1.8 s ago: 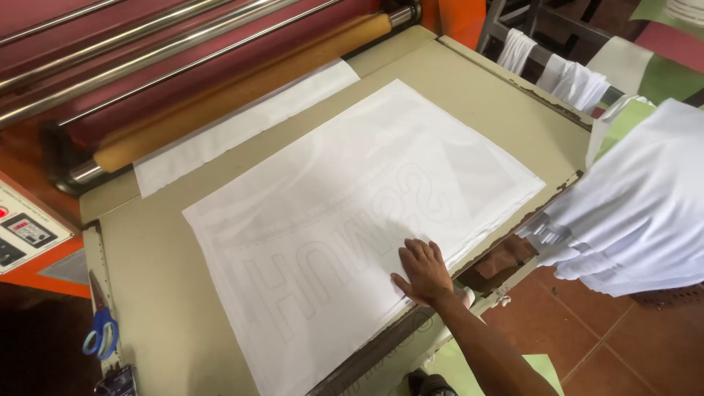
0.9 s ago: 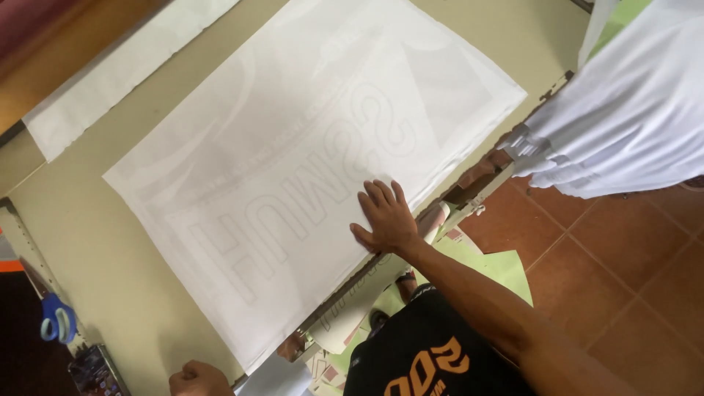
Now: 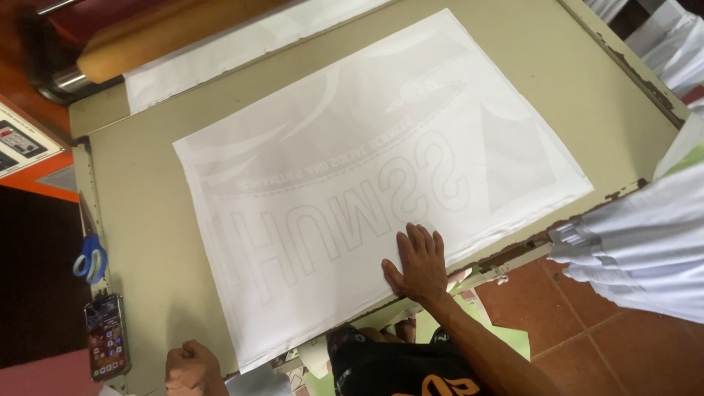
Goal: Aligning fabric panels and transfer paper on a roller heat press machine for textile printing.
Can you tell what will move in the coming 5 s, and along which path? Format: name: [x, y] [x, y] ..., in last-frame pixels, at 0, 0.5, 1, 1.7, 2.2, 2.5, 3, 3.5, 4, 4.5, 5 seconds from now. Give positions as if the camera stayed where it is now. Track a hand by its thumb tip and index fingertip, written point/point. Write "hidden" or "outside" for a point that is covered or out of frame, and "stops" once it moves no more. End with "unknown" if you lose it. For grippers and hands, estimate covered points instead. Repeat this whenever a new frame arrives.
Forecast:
left hand: [183, 354]/[194, 364] [187, 350]/[199, 363] [188, 352]/[199, 360] [194, 349]/[195, 355] [199, 353]/[200, 357] [199, 356]/[199, 357] [198, 361]/[202, 363] [195, 360]/[200, 360] [198, 358]/[199, 356] [201, 356]/[201, 355] [325, 301]/[324, 303]
right hand: [386, 260]/[400, 236] [389, 265]/[399, 240] [390, 266]/[396, 241] [394, 270]/[400, 248] [395, 269]/[405, 234] [396, 269]/[399, 245] [396, 271]/[404, 241] [393, 262]/[399, 241] [395, 266]/[401, 242] stops

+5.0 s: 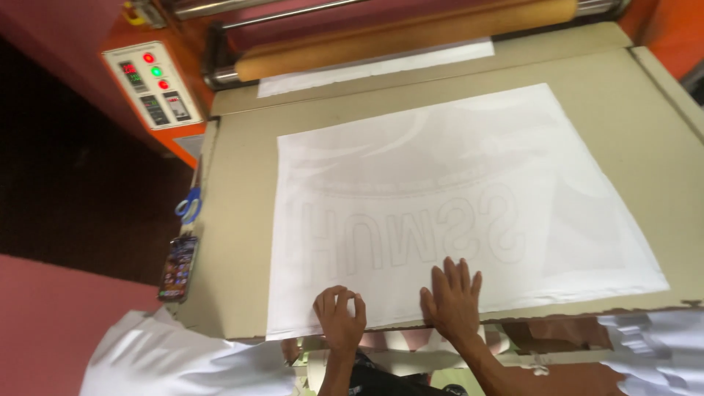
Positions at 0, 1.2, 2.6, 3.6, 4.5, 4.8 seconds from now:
white fabric panel on HUMSS transfer paper: [429, 199] [429, 199] [364, 143] [363, 142] [388, 137] [388, 138]
left hand: [355, 294]/[353, 296] [236, 284]/[201, 294] [233, 294]/[206, 302] [233, 292]/[204, 301] [301, 265]/[275, 248] [338, 252]/[311, 236]
right hand: [425, 291]/[434, 274] [413, 326]/[423, 286] [357, 239]/[368, 214] [361, 249]/[371, 204] [471, 224]/[497, 199] [475, 224]/[503, 200]

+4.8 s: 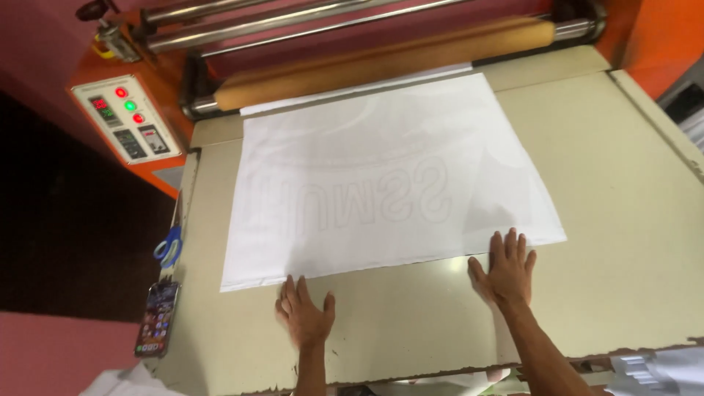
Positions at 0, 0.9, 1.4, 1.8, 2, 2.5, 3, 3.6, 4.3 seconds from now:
white fabric panel on HUMSS transfer paper: [378, 172] [375, 170] [375, 170] [375, 170] [375, 170] [375, 170] [373, 169] [374, 173] [367, 161]
right hand: [472, 259]/[498, 233] [472, 257]/[502, 235] [474, 256]/[503, 233] [474, 255]/[502, 233] [474, 256]/[493, 236] [473, 257]/[490, 239] [473, 257]/[498, 235] [368, 291]/[378, 255] [359, 269]/[372, 238]

